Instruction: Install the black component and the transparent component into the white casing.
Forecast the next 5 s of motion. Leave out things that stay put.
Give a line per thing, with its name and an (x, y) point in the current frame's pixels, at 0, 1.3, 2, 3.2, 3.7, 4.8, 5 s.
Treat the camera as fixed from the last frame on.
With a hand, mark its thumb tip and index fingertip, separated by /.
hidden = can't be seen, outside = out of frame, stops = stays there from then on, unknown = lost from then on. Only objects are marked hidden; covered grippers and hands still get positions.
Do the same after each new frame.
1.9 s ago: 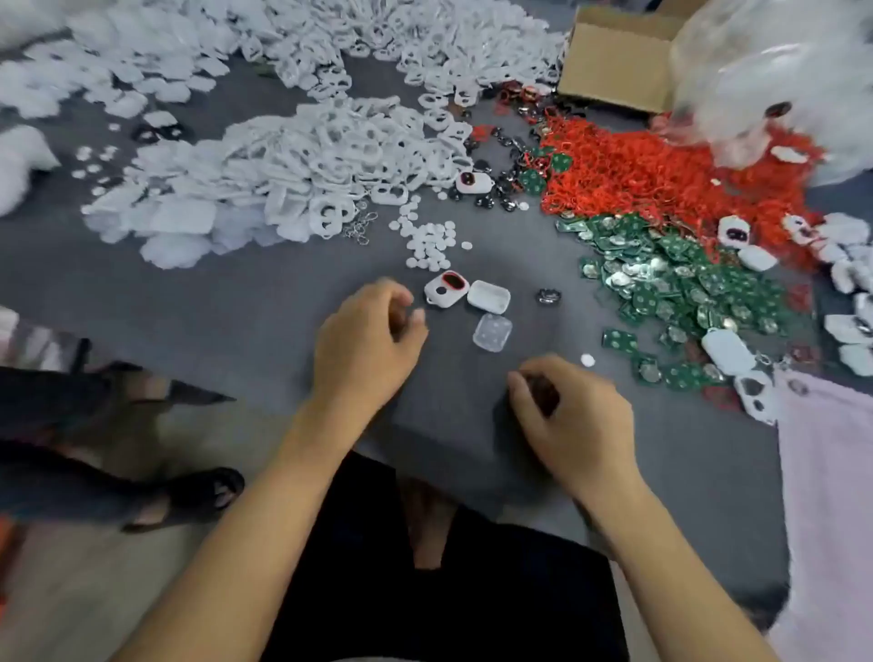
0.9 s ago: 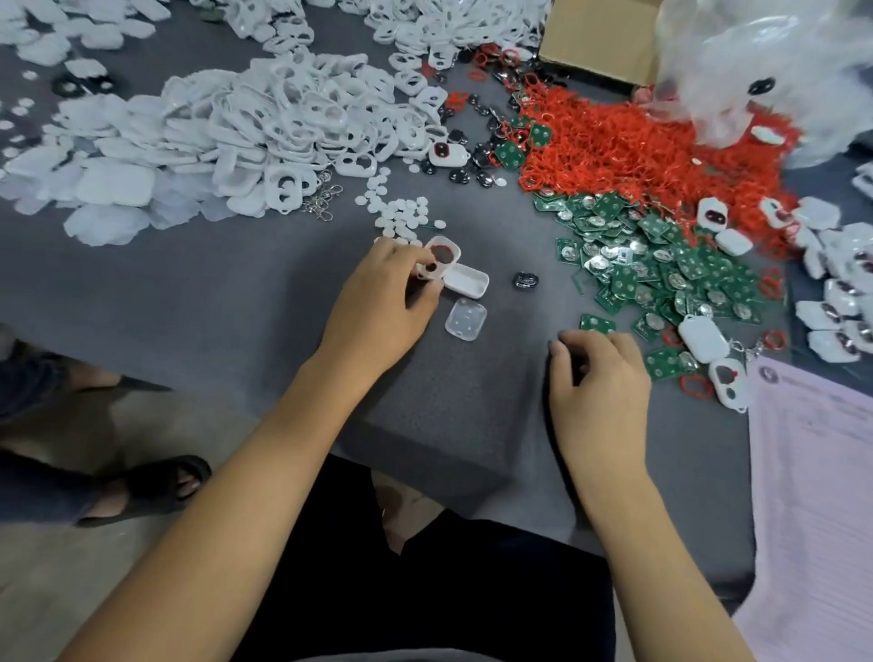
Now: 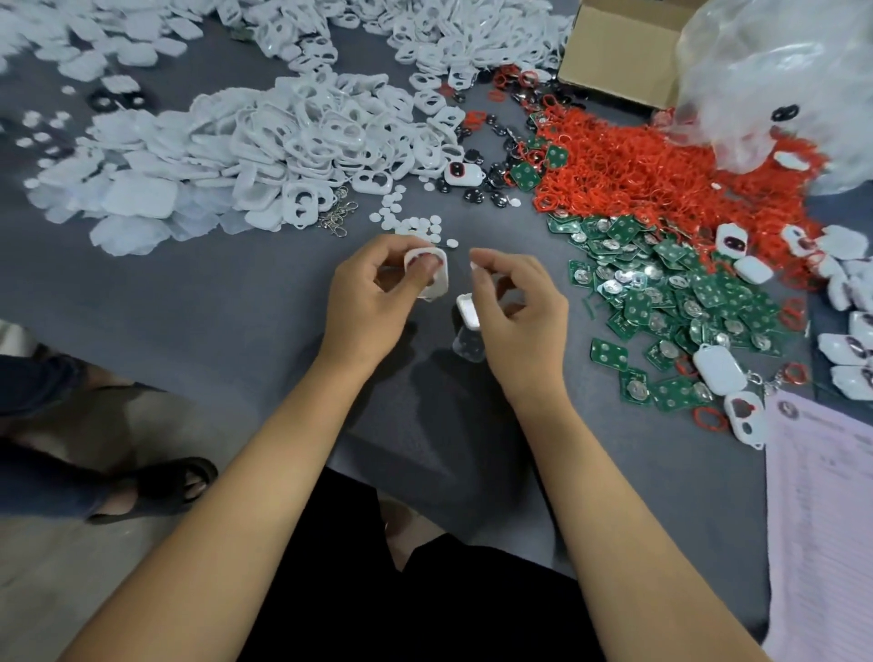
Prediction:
white casing front with cutouts: (428, 272) (446, 266) (454, 276) (462, 283) (448, 282) (455, 273) (451, 270)
small white round button: (473, 265) (459, 279) hidden hidden hidden hidden hidden
left hand: (428, 257)/(430, 248) (444, 278)/(448, 277) (448, 288)/(461, 272) (459, 291)/(474, 279) (441, 283)/(458, 280) (460, 288)/(459, 255) (453, 275)/(457, 250)
right hand: (482, 272)/(473, 258) (466, 283)/(465, 282) (474, 285)/(469, 281) (482, 287)/(479, 287) (507, 278)/(504, 259) (509, 275)/(507, 266) (504, 280)/(505, 272)

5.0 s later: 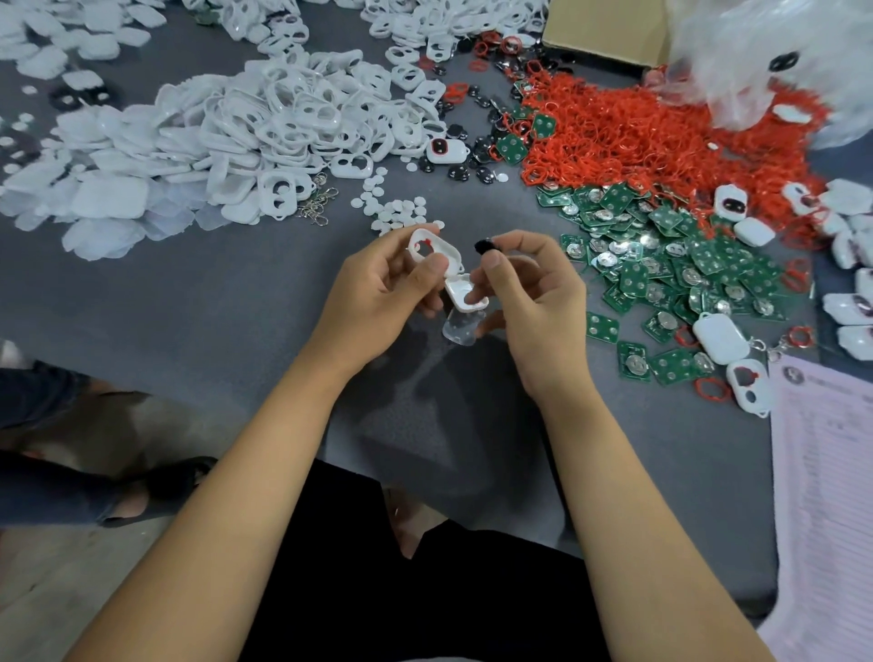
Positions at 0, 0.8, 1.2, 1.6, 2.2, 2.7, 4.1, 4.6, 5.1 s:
white casing front with cutouts: (435, 252) (440, 257) (438, 257) (453, 270) (455, 277) (459, 285) (447, 289) (449, 277) (426, 259)
black oval component: (486, 247) (482, 248) (485, 254) (458, 263) (454, 267) (456, 273) (451, 278) (447, 267) (422, 253)
left hand: (438, 258)/(441, 232) (438, 244)/(463, 236) (424, 232)/(452, 243) (431, 252)/(464, 258) (443, 274)/(469, 262) (446, 283)/(462, 282) (442, 268)/(462, 270) (443, 274)/(455, 260) (420, 263)/(423, 255)
right hand: (492, 259)/(492, 251) (485, 266)/(493, 244) (489, 262)/(488, 250) (474, 266)/(481, 245) (472, 270)/(469, 259) (468, 273)/(484, 261) (461, 277)/(459, 271) (467, 269)/(465, 266) (443, 286)/(439, 266)

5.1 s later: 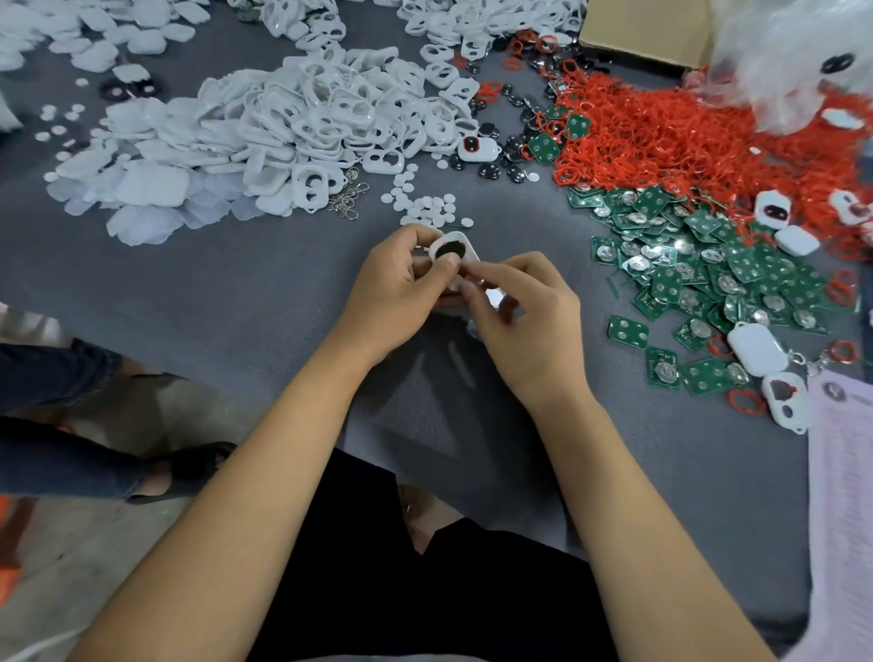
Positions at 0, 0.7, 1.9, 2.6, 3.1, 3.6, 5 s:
white casing front with cutouts: (454, 255) (457, 258) (473, 263) (472, 268) (473, 268) (441, 255) (441, 249)
black oval component: (450, 250) (452, 245) (464, 257) (464, 266) (462, 265) (427, 258) (431, 245)
transparent rectangular insert: (475, 329) (475, 329) (475, 329) (475, 329) (475, 329) (475, 329) (499, 319)
small white round button: hidden (523, 252) (482, 268) hidden hidden hidden hidden
left hand: (448, 259)/(451, 252) (452, 244)/(462, 251) (466, 267)/(480, 257) (473, 278)/(479, 264) (469, 278)/(472, 263) (440, 263)/(458, 253) (430, 254)/(453, 232)
right hand: (470, 283)/(468, 263) (525, 256)/(528, 253) (494, 271)/(490, 269) (487, 276)/(501, 292) (492, 273)/(482, 261) (536, 266)/(529, 260) (519, 305)/(522, 313)

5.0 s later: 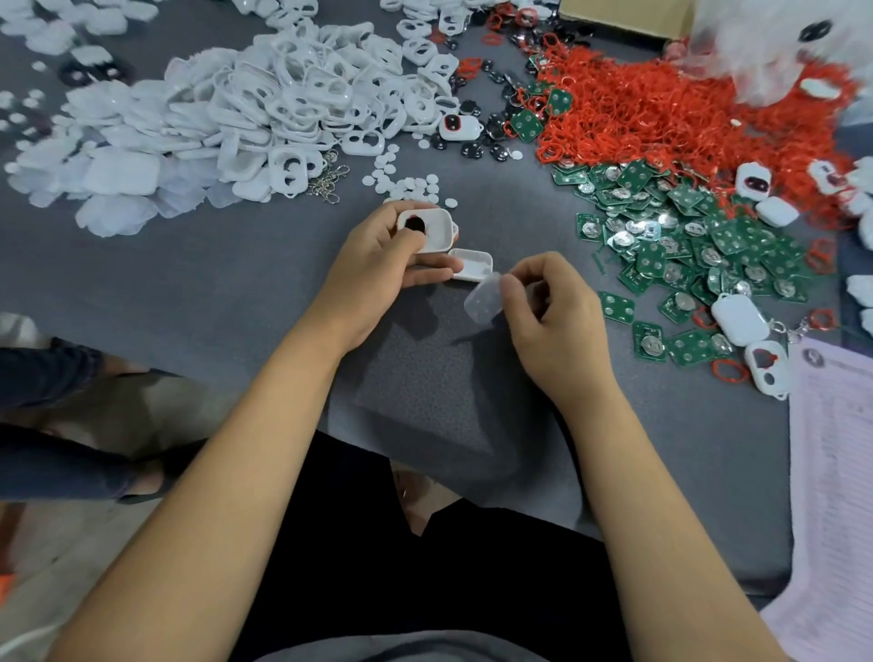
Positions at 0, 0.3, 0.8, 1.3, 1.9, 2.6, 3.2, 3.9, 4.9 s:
white casing front with cutouts: (426, 231) (448, 245) (491, 262) (472, 249) (481, 251) (487, 258) (488, 257) (490, 258) (482, 253)
black oval component: (415, 227) (437, 239) (477, 261) (461, 249) (468, 253) (479, 258) (480, 257) (481, 256) (474, 253)
transparent rectangular insert: (486, 299) (506, 303) (511, 317) (511, 317) (521, 215) (493, 257) (489, 257) (490, 258) (482, 254)
green circuit board: (617, 307) (613, 306) (608, 304) (514, 350) stops
left hand: (414, 236)/(436, 213) (436, 246)/(457, 225) (471, 273)/(498, 245) (452, 259)/(475, 227) (465, 257)/(483, 234) (473, 276)/(489, 239) (475, 279)/(491, 237) (479, 279)/(486, 237) (475, 269)/(486, 242)
right hand: (505, 284)/(509, 292) (538, 288)/(535, 297) (603, 303)/(623, 297) (533, 304)/(536, 291) (541, 217)/(545, 204) (514, 247)/(508, 244) (514, 242)/(506, 240) (507, 246)/(510, 243) (502, 255)/(501, 240)

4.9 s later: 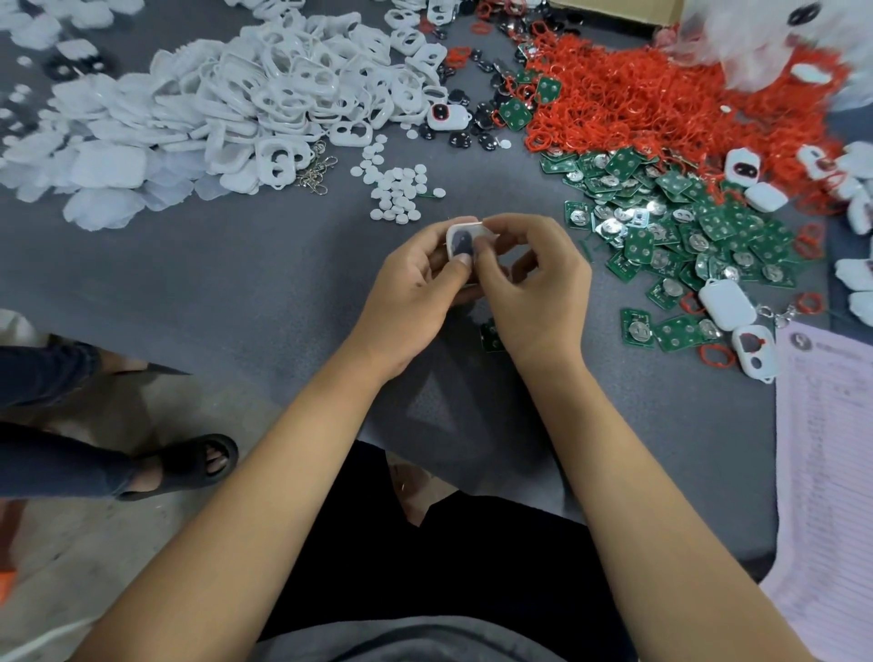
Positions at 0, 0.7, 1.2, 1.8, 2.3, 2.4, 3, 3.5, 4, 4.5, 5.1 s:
green circuit board: (491, 336) (491, 336) (505, 342) (568, 241) (496, 233) (488, 240) (479, 247) (477, 247) (477, 245) (470, 246) (479, 251)
left hand: (463, 258)/(473, 230) (458, 249)/(471, 226) (457, 247)/(467, 223) (462, 252)/(476, 219) (469, 267)/(481, 230) (473, 272)/(476, 228) (462, 281)/(475, 234) (465, 274)/(476, 229) (467, 257)/(486, 231) (457, 256)/(482, 234) (462, 273)/(493, 233)
right hand: (489, 243)/(487, 228) (528, 237)/(518, 234) (510, 344)/(513, 323) (567, 249)/(570, 249) (509, 228)/(521, 202) (500, 232)/(508, 214) (492, 236)/(499, 226) (500, 248)/(501, 233) (497, 246)/(494, 240) (481, 253)/(486, 240) (487, 252)/(495, 247)

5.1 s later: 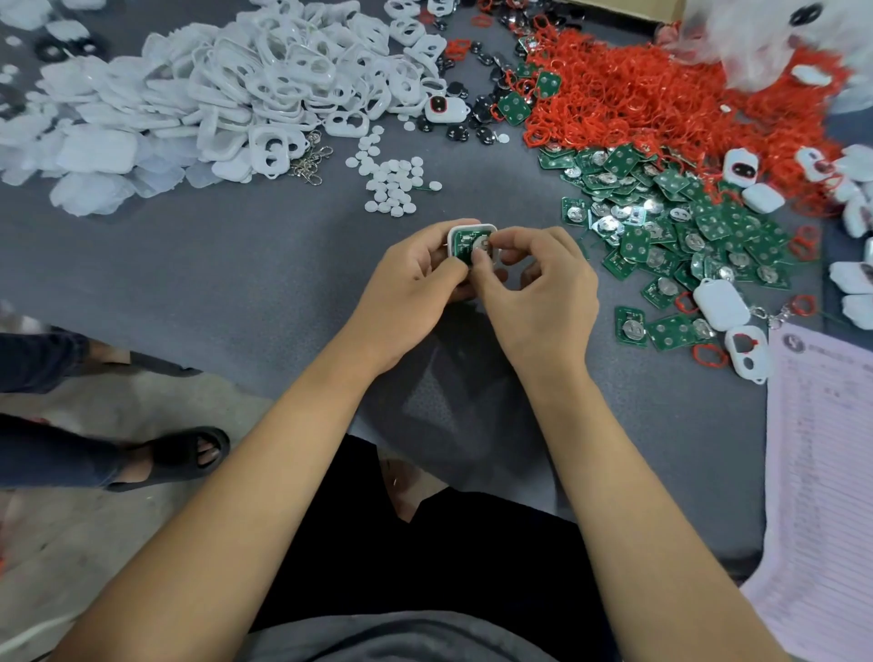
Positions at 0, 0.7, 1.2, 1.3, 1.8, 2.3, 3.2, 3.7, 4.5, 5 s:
white casing front with cutouts: (472, 244) (467, 239) (479, 252) (479, 251) (477, 257) (484, 246) (485, 251) (425, 214) (444, 231) (441, 234)
green circuit board: (472, 244) (467, 239) (479, 252) (479, 253) (477, 259) (484, 247) (484, 251) (425, 215) (444, 234) (443, 236)
white back cover: hidden hidden hidden hidden hidden hidden hidden (454, 248) (498, 222) (512, 230)
left hand: (456, 267)/(487, 227) (458, 247)/(481, 229) (469, 256)/(493, 225) (470, 251)/(492, 226) (461, 250)/(486, 240) (459, 257)/(481, 231) (469, 251)/(481, 235) (414, 216)/(421, 211) (440, 224)/(443, 211) (439, 225)/(450, 217)
right hand: (481, 246)/(489, 241) (485, 246)/(497, 237) (499, 247)/(493, 242) (497, 245)/(493, 245) (491, 246)/(486, 245) (499, 247)/(491, 235) (498, 247)/(488, 224) (456, 261)/(470, 224) (514, 227)/(509, 212) (511, 242)/(521, 237)

